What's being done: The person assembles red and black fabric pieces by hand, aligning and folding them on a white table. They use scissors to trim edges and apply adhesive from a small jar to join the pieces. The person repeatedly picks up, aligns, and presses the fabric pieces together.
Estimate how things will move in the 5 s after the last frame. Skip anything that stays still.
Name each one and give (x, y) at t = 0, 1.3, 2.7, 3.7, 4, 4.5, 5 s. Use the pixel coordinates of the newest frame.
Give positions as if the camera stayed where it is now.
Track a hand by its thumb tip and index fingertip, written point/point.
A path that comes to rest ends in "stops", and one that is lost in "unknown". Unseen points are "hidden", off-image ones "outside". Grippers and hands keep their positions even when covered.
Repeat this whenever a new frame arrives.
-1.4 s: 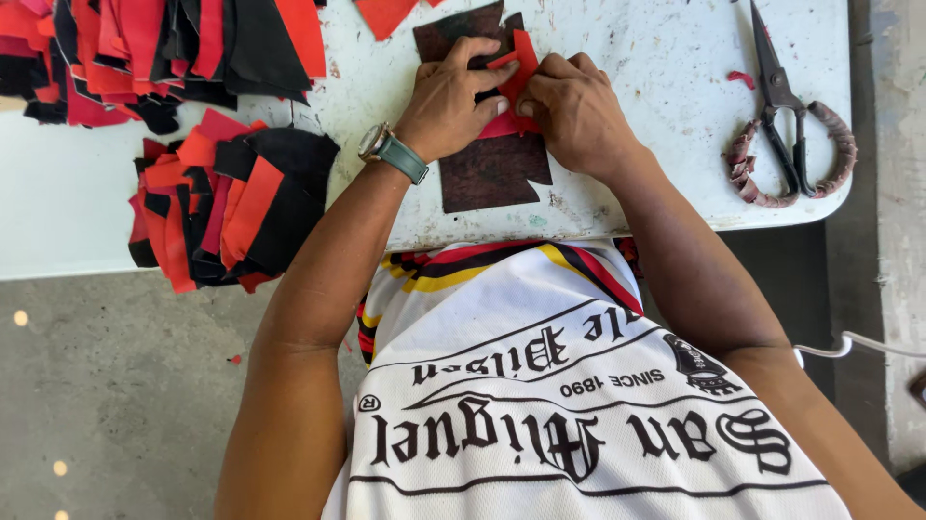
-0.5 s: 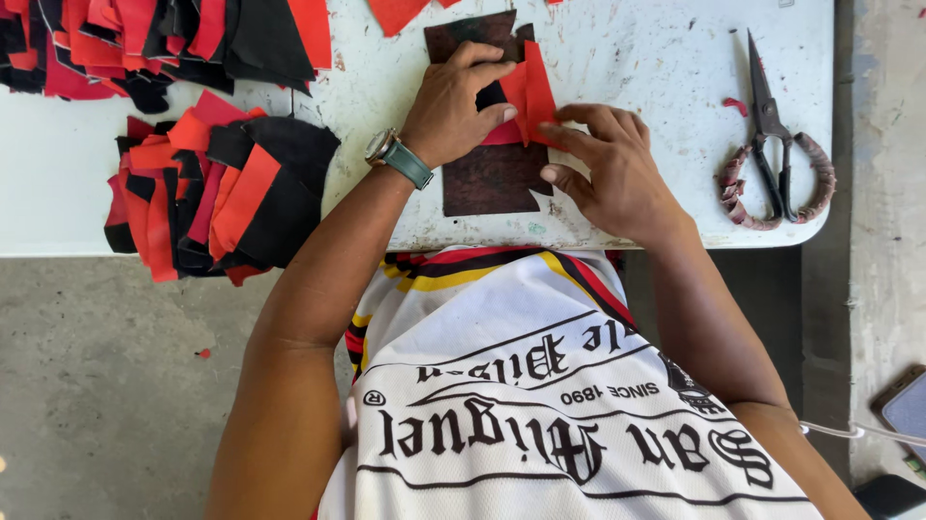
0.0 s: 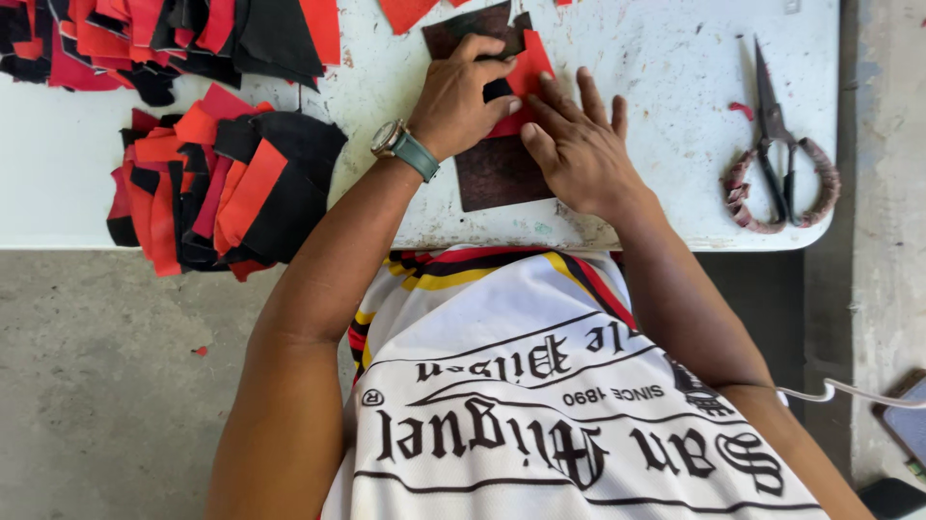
orange, red and black patchwork panel: (518, 95) (508, 91) (522, 103) (477, 39) (484, 62) (503, 88) (506, 100)
left hand: (513, 102)/(508, 62) (508, 100)/(507, 73) (511, 108)/(509, 76) (470, 43)/(430, 39) (456, 57)/(424, 53) (479, 80)/(463, 68) (477, 79)/(470, 67)
right hand: (527, 126)/(534, 89) (512, 117)/(525, 63) (550, 182)/(549, 137) (531, 192)/(545, 147) (548, 162)/(567, 110) (542, 76)/(556, 29) (551, 81)/(568, 30)

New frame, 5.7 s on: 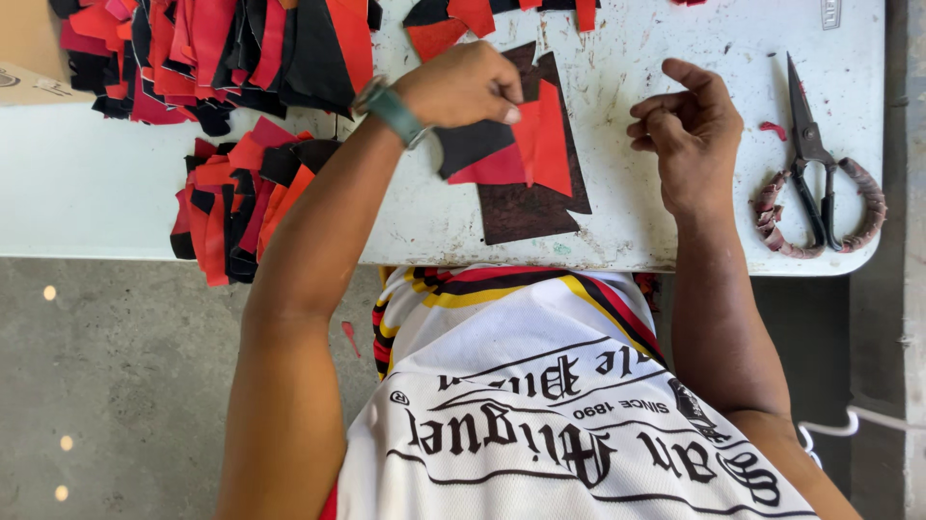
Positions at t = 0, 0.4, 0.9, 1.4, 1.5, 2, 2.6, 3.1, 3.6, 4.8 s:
orange, red and black patchwork panel: (514, 144) (528, 137) (531, 132) (347, 106) (337, 158) (346, 172) (327, 188) stops
left hand: (510, 114)/(507, 102) (536, 96)/(523, 93) (526, 115)/(522, 98) (292, 123)/(279, 115) (311, 150)/(293, 138) (385, 208)/(362, 171) (545, 31)/(538, 2) outside unknown
right hand: (657, 115)/(664, 72) (644, 135)/(638, 98) (641, 136)/(636, 100) (652, 131)/(642, 101) (654, 130)/(643, 101) (631, 139)/(624, 106) (752, 1)/outside outside outside outside

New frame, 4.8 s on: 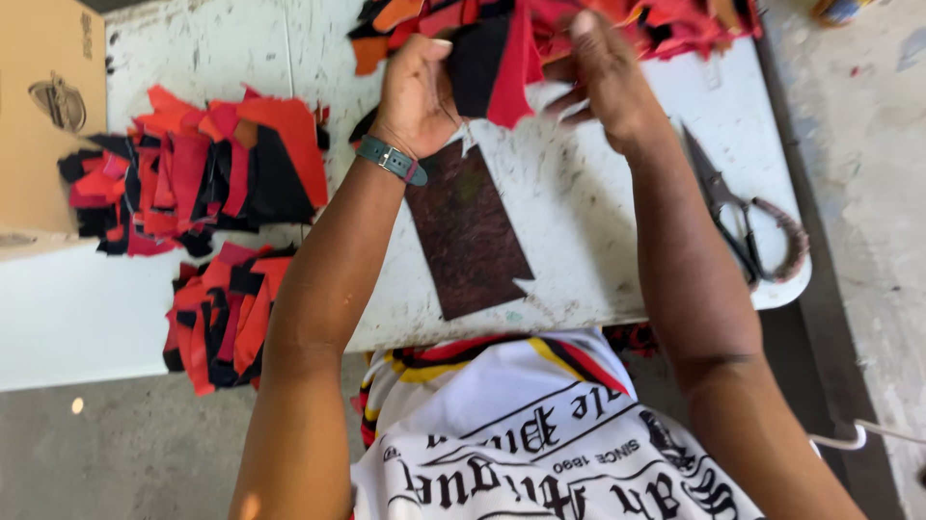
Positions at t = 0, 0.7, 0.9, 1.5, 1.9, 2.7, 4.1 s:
black fabric piece with scalloped red edge: (492, 72) (471, 210) (471, 204) (462, 217) (473, 249) (456, 227) (484, 213)
black fabric piece with straight red band: (544, 35) (479, 169) (484, 168) (507, 179) (498, 199) (457, 164) (462, 159)
left hand: (442, 41)/(482, 34) (468, 211)/(454, 157) (461, 191)/(451, 158) (449, 205)/(444, 198) (451, 243)/(452, 227) (423, 194)/(413, 195) (437, 193)/(434, 208)
right hand: (581, 24)/(571, 15) (495, 152)/(468, 137) (486, 154)/(459, 135) (504, 154)/(507, 147) (494, 180)/(489, 166) (481, 199)/(468, 135) (536, 115)/(487, 122)

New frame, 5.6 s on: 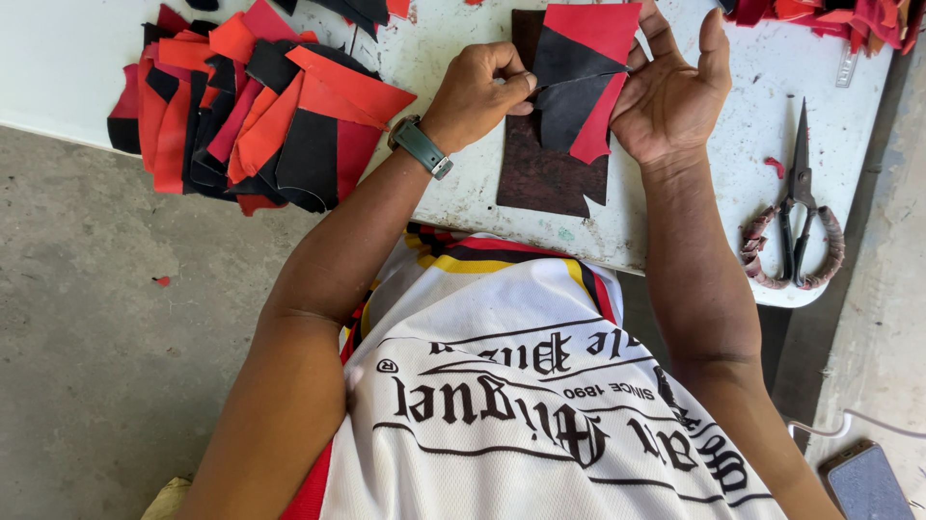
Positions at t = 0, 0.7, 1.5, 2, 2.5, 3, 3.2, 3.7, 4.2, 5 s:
black fabric piece with scalloped red edge: (579, 116) (530, 81) (534, 35) (518, 40) (515, 51) (514, 53) (527, 48) (539, 47) (536, 50) (591, 19)
black fabric piece with straight red band: (584, 40) (604, 45) (620, 47) (602, 62) (592, 70) (590, 72) (614, 64) (637, 68) (633, 70) (684, 88)
left hand: (532, 79)/(522, 89) (525, 39)/(540, 2) (549, 75)/(543, 71) (538, 75)/(536, 55) (538, 75)/(540, 55) (538, 76)/(538, 55) (552, 87)/(551, 73) (562, 93)/(560, 82) (565, 88)/(559, 91) (595, 72)/(601, 32)
right hand: (714, 18)/(637, 8) (604, 76)/(593, 53) (616, 58)/(625, 44) (593, 75)/(588, 62) (591, 73)/(585, 58) (584, 75)/(579, 62) (587, 85)/(592, 64) (606, 96)/(612, 70) (599, 92)/(609, 67) (653, 86)/(676, 69)

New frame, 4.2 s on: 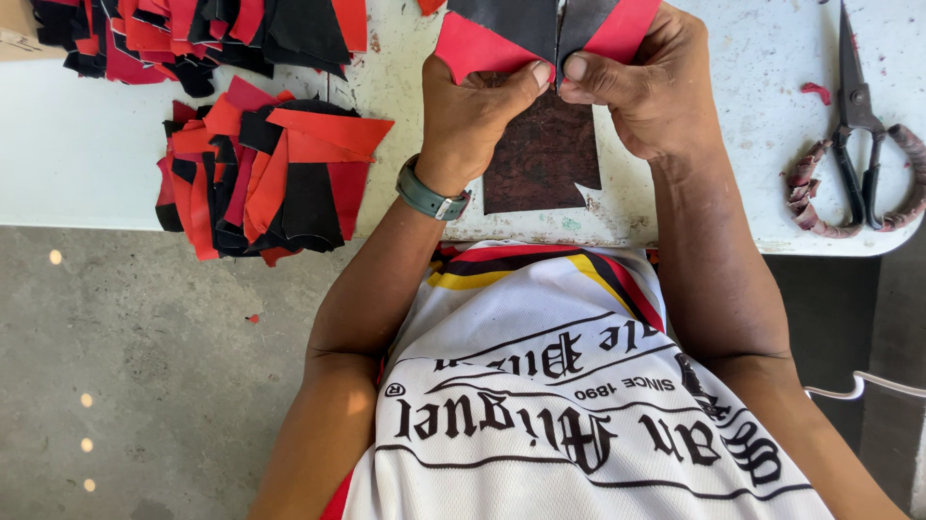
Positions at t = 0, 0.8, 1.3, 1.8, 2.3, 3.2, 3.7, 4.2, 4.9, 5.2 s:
black fabric piece with scalloped red edge: (499, 38) outside outside (521, 30) (540, 61) (547, 60) (548, 58) (551, 62) stops
black fabric piece with straight red band: (605, 29) (659, 37) (648, 40) (636, 43) (597, 106) (601, 102) (601, 95) (591, 103) (586, 101) (590, 85)
left hand: (540, 68)/(535, 72) (553, 49)/(549, 4) (564, 51)/(563, 16) (561, 61)/(559, 40) (549, 81)/(565, 40) (569, 71)/(566, 32) (579, 41)/(577, 31) (579, 52)/(574, 43) (577, 49)/(575, 43) (572, 55)/(565, 51)
right hand: (572, 64)/(579, 34) (622, 45)/(643, 18) (604, 55)/(629, 21) (593, 57)/(625, 34) (596, 99)/(598, 66) (591, 77)/(616, 56) (595, 62)/(608, 44) (590, 59)/(600, 53) (602, 45)/(603, 53) (599, 58)/(602, 65)

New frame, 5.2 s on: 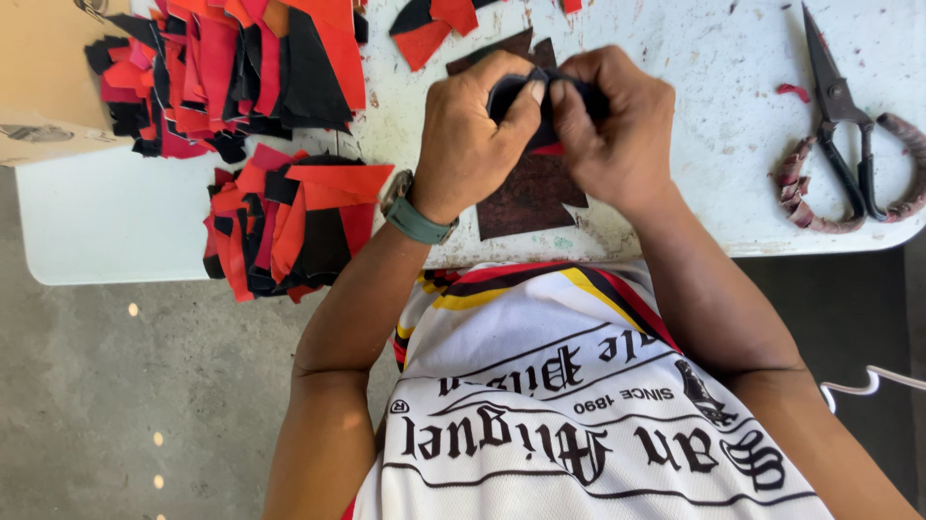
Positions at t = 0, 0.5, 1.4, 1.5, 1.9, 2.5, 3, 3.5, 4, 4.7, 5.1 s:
black fabric piece with scalloped red edge: (514, 98) (517, 132) (502, 107) (500, 113) (504, 105) (516, 61) (516, 65) (530, 115) (528, 110) (536, 115) (533, 120)
black fabric piece with straight red band: (561, 110) (540, 161) (570, 126) (561, 126) (575, 86) (614, 51) (615, 60) (551, 25) (534, 26) (533, 36) (537, 39)
left hand: (536, 87)/(531, 84) (535, 117)/(540, 103) (521, 105)/(520, 89) (526, 115)/(519, 100) (525, 104)/(515, 76) (533, 114)/(531, 102) (540, 123)/(536, 106) (518, 145)/(518, 113) (454, 93)/(517, 81) (437, 93)/(528, 92) (443, 94)/(514, 81)
right hand: (565, 85)/(570, 91) (552, 131)/(553, 119) (560, 102)/(568, 105) (551, 111)/(561, 116) (557, 117)/(557, 93) (575, 99)/(575, 78) (570, 129)/(566, 110) (590, 63)/(588, 24) outside outside (574, 18)/outside

